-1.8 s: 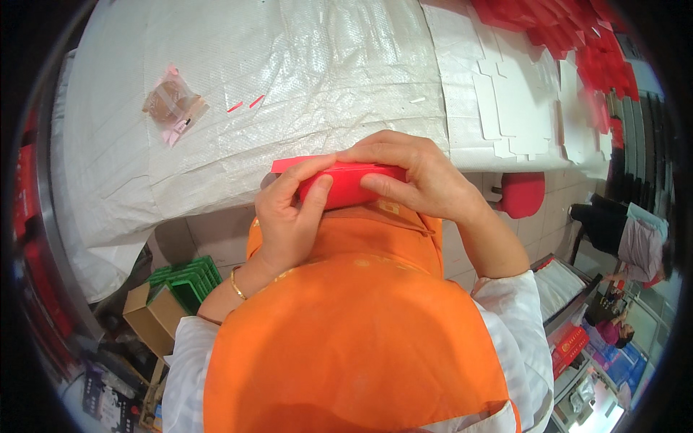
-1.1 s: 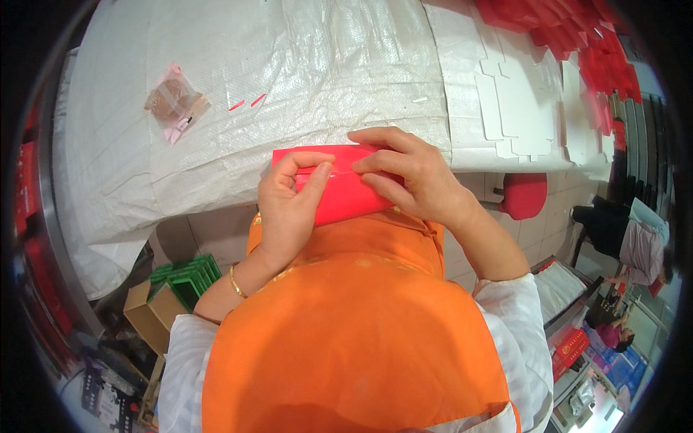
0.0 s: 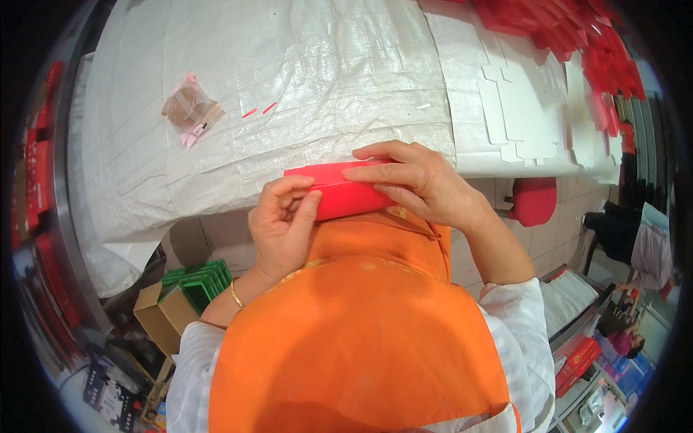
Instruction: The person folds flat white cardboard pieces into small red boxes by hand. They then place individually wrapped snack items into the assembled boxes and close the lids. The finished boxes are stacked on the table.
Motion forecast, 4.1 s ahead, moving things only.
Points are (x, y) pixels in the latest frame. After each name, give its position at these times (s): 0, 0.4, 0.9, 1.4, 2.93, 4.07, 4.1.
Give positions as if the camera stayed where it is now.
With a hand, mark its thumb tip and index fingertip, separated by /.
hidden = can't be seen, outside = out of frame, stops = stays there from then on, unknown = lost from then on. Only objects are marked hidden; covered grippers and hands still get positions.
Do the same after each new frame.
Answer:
red cardboard box: (344, 191) (341, 184) (347, 185) (349, 185) (388, 138) (406, 173) (406, 174)
left hand: (315, 197)/(307, 180) (312, 177)/(315, 161) (313, 168)/(321, 155) (316, 173)/(316, 154) (282, 182)/(260, 140) (375, 144)/(360, 83) (377, 146)/(366, 86)
right hand: (384, 186)/(352, 175) (368, 181)/(351, 155) (373, 175)/(371, 158) (368, 175)/(370, 153) (411, 130)/(407, 93) (456, 110)/(445, 110) (453, 108)/(442, 109)

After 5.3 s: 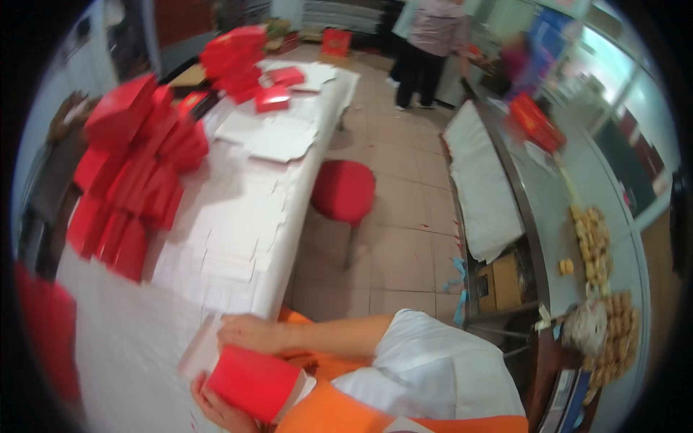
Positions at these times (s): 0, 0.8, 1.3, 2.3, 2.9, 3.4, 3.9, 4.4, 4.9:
red cardboard box: (252, 380) (253, 382) (245, 379) (261, 370) (250, 386) (257, 390) (260, 389) (275, 378) (269, 382)
left hand: (203, 382)/(203, 370) (210, 395)/(220, 385) (194, 385)/(203, 376) (207, 370)/(215, 360) (203, 387)/(209, 373) (210, 388)/(221, 373) (214, 386)/(224, 373) (245, 377)/(240, 366) (237, 380)/(230, 370)
right hand: (223, 335)/(221, 344) (238, 333)/(241, 345) (223, 326)/(211, 323) (230, 315)/(230, 323) (228, 335)/(221, 343) (243, 343)/(232, 353) (241, 351)/(234, 356) (252, 343)/(250, 349) (246, 341)/(242, 346)

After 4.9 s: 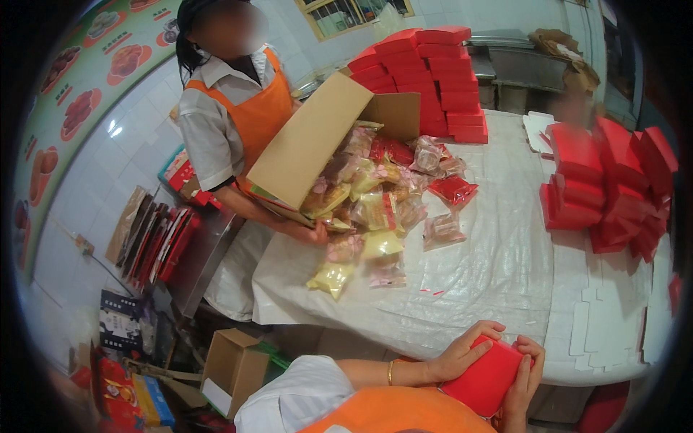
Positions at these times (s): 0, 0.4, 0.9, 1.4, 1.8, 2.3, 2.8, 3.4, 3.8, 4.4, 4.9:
red cardboard box: (485, 376) (484, 378) (485, 380) (493, 372) (492, 372) (487, 365) (549, 300) (500, 353) (486, 371) stops
left hand: (488, 345)/(495, 338) (488, 348)/(494, 340) (489, 350)/(495, 342) (496, 343)/(500, 335) (493, 342)/(499, 336) (491, 327)/(498, 321) (491, 286)/(495, 253) (492, 339)/(492, 295) (470, 349)/(476, 343) (474, 345)/(475, 344) (473, 347)/(487, 337)
right hand: (527, 356)/(520, 351) (527, 358)/(520, 353) (527, 360)/(519, 355) (532, 351)/(523, 348) (527, 352)/(520, 350) (517, 347)/(516, 336) (565, 312)/(585, 294) (531, 352)/(546, 331) (527, 366)/(516, 361) (540, 365)/(526, 359) (533, 371)/(524, 359)

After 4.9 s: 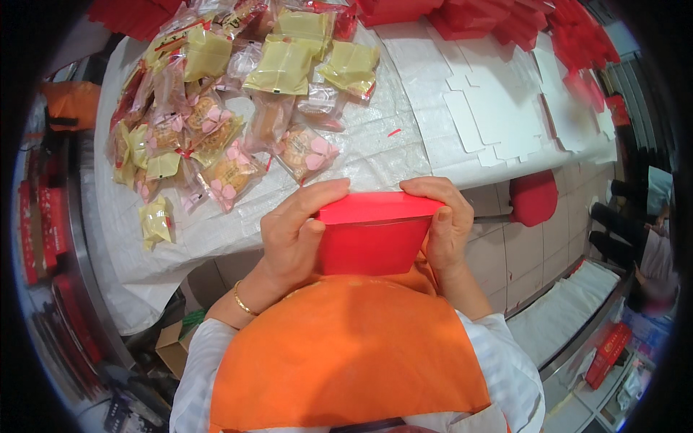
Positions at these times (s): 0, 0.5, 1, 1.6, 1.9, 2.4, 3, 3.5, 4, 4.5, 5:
red cardboard box: (372, 233) (376, 234) (375, 234) (375, 236) (381, 230) (377, 229) (364, 231) (341, 227) (312, 208) (326, 217) (339, 244)
yellow wrapped snack: (350, 68) (350, 68) (350, 68) (350, 68) (350, 68) (350, 68) (350, 68) (350, 68) (357, 59) (380, 34) (318, 202)
left hand: (327, 211)/(340, 187) (326, 210)/(348, 195) (323, 219)/(348, 197) (341, 229)/(357, 210) (356, 226)/(359, 201) (343, 215)/(351, 179) (344, 207)/(352, 190) (318, 200)/(326, 189) (271, 185)/(278, 186) (292, 212)/(307, 180) (310, 206)/(328, 174)
right hand: (436, 205)/(412, 189) (431, 210)/(409, 196) (431, 222)/(401, 205) (417, 238)/(397, 223) (415, 222)/(409, 198) (417, 216)/(407, 190) (386, 212)/(377, 189) (354, 199)/(349, 181) (370, 92)/(334, 64) (397, 40)/(397, 29) (360, 161)/(346, 157)

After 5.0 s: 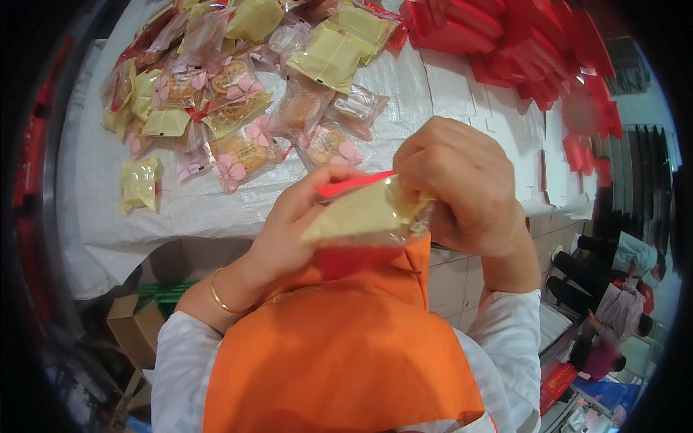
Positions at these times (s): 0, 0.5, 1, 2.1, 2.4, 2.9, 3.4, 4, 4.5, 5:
red cardboard box: (361, 254) (376, 247) (375, 251) (388, 246) (387, 249) (395, 252) (392, 254) (394, 254) (387, 248) (377, 179)
yellow wrapped snack: (368, 213) (385, 210) (372, 218) (380, 227) (376, 232) hidden hidden hidden hidden hidden
left hand: (338, 210)/(362, 182) (351, 208)/(374, 183) (335, 204)/(363, 181) (342, 227)/(336, 214) (334, 226)/(330, 216) (351, 226)/(368, 202) (352, 216)/(370, 203) (356, 239)/(369, 218) (356, 236)/(359, 204) (356, 157)/(342, 116)
right hand: (424, 187)/(426, 183) (439, 190)/(431, 183) (404, 202)/(397, 183) (439, 233)/(423, 227) (440, 233)/(424, 234) (442, 232)/(430, 207) (434, 233)/(422, 216) (430, 250)/(413, 228) (412, 242)/(417, 209) (398, 200)/(417, 164)

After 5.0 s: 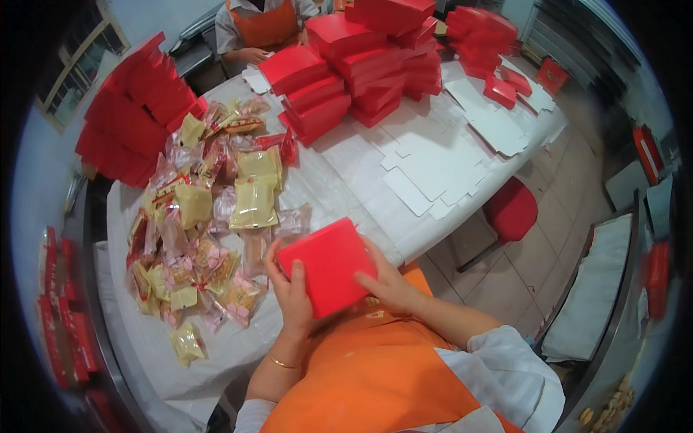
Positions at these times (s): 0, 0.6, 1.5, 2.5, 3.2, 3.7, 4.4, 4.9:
red cardboard box: (328, 266) (335, 151) stops
stack of flat white cardboard blanks: (431, 162) (431, 162) (431, 162) (431, 162) (431, 162) (428, 170) (424, 190) (459, 225)
left hand: (301, 262)/(280, 239) (305, 280)/(299, 262) (322, 289)/(322, 272) (313, 287)/(312, 275) (355, 200)/(360, 198) (384, 174)/(387, 179) (396, 198)/(393, 186) (351, 244)/(347, 222)
right hand: (355, 270)/(359, 233) (369, 161)/(376, 144) (388, 192)/(388, 173) (382, 197)/(383, 177) (467, 157)/(474, 153) (458, 152)/(470, 154) (459, 181)/(456, 180) (483, 235)/(481, 219)

